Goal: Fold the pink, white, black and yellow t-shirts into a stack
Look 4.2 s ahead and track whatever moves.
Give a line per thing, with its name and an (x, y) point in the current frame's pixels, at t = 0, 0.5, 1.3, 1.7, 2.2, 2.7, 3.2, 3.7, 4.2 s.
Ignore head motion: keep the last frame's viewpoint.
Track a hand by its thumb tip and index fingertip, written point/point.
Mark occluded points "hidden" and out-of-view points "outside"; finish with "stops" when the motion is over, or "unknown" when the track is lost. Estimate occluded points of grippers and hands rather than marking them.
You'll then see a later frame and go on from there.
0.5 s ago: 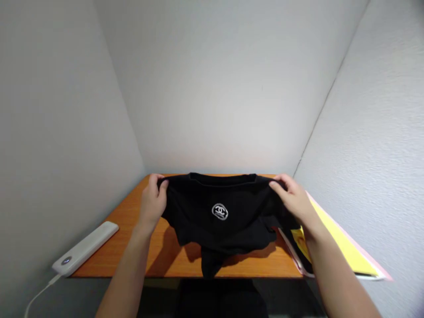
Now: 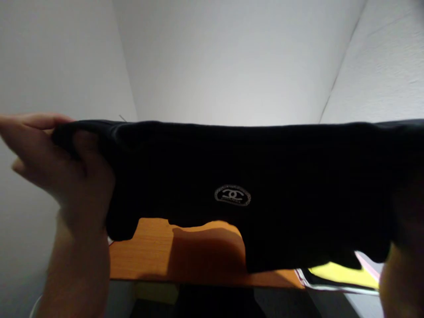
black t-shirt with white logo: (229, 193) (230, 142) (212, 221) stops

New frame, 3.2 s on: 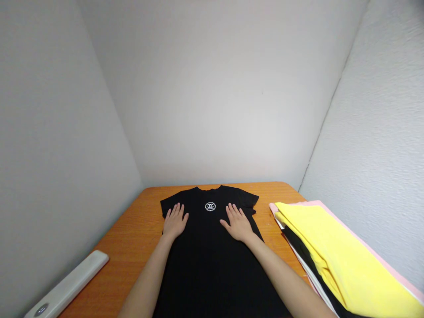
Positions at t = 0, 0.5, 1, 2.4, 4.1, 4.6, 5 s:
black t-shirt with white logo: (212, 253) (212, 253) (212, 253) (209, 255) (190, 260) stops
left hand: (188, 214)/(184, 206) (198, 217)/(196, 206) (210, 226)/(208, 213) outside/(285, 280) (154, 301)/(153, 317) (152, 303)/(155, 314) (148, 309)/outside

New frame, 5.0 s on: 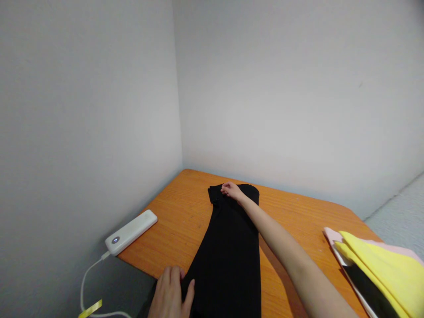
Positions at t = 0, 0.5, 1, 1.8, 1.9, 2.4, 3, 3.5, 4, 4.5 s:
black t-shirt with white logo: (230, 251) (233, 252) (246, 252) (250, 251) (250, 251) (250, 251) (243, 227) (246, 226) (255, 226) (255, 227)
left hand: (192, 277)/(186, 282) (195, 272)/(194, 280) (214, 280)/(213, 288) (218, 271)/(216, 279) (216, 260)/(214, 268) (213, 190)/(210, 193) (217, 188)/(214, 188) (231, 181)/(227, 181) (241, 198)/(243, 197) (235, 204)/(246, 202)
right hand: (223, 188)/(222, 188) (240, 212)/(248, 200) (237, 215)/(242, 201) (236, 201)/(240, 193) (235, 202)/(239, 193) (232, 203)/(238, 193) (230, 204)/(235, 193) (230, 207)/(236, 194) (218, 233)/(223, 215) (214, 255)/(218, 221)

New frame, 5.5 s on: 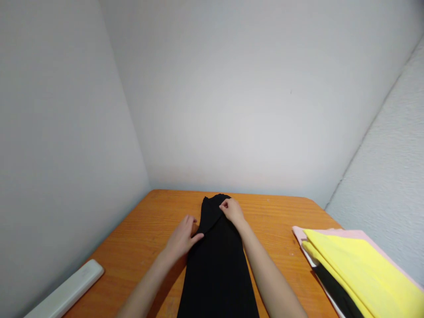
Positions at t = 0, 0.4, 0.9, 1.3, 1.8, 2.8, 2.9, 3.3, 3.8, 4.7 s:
black t-shirt with white logo: (217, 258) (217, 255) (216, 260) (216, 259) (214, 251) (217, 258) (217, 259) (218, 288) (218, 288) outside
left hand: (202, 233)/(199, 224) (196, 237)/(200, 232) (192, 245)/(204, 238) (192, 244)/(205, 238) (192, 243)/(207, 235) (192, 248)/(208, 231) (190, 250)/(208, 231) (190, 245)/(208, 231) (194, 242)/(208, 232) outside
right hand: (222, 206)/(222, 207) (220, 210)/(221, 212) (221, 209)/(222, 211) (205, 200)/(208, 200) (203, 199)/(205, 200) (200, 222)/(200, 209) (200, 220)/(200, 209) (202, 220)/(202, 205) (221, 316)/(212, 271) outside

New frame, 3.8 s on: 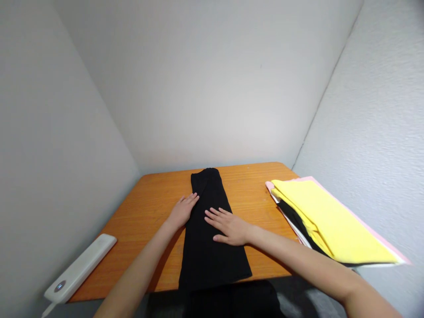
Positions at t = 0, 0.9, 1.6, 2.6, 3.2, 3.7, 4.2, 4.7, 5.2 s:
black t-shirt with white logo: (211, 234) (216, 242) (216, 226) (214, 221) (221, 225) (221, 225) (256, 229) (334, 225) (330, 223)
left hand: (189, 206)/(200, 198) (190, 293)/(199, 289) (195, 194)/(197, 196) (214, 229)/(214, 214) (212, 229)/(211, 214) (220, 258)/(216, 238) unknown
right hand: (214, 242)/(205, 219) (261, 295)/(236, 283) (228, 192)/(227, 196) (216, 231)/(219, 212) (215, 234)/(219, 212) (242, 243)/(253, 230) (254, 222)/(254, 212) (345, 204)/(345, 200) (336, 212)/(346, 210)

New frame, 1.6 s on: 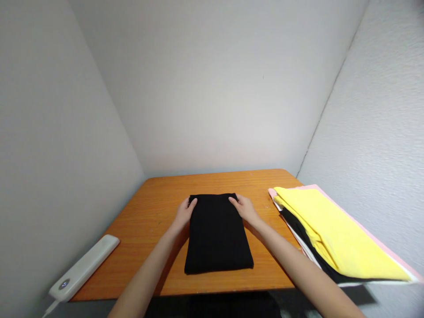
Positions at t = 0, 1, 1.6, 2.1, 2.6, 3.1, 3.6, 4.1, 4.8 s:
black t-shirt with white logo: (217, 232) (216, 227) (222, 232) (222, 232) (261, 237) (346, 236) (343, 233) (347, 232) (195, 232)
yellow t-shirt: (330, 231) (330, 231) (330, 231) (330, 231) (330, 231) (330, 231) (330, 231) (323, 246) (176, 167)
stack of folded black, white and pink t-shirts: (305, 240) (305, 240) (305, 240) (305, 240) (305, 240) (305, 240) (305, 240) (328, 266) (249, 195)
left hand: (197, 199)/(199, 202) (215, 235)/(215, 220) (214, 236)/(213, 221) (221, 267)/(217, 246) unknown
right hand: (230, 199)/(229, 202) (218, 238)/(221, 219) (216, 240)/(220, 219) (243, 252)/(255, 238) (256, 229)/(256, 219) (350, 215)/(350, 211) (343, 223)/(353, 222) (345, 225)/(349, 230) (234, 200)/(242, 189)

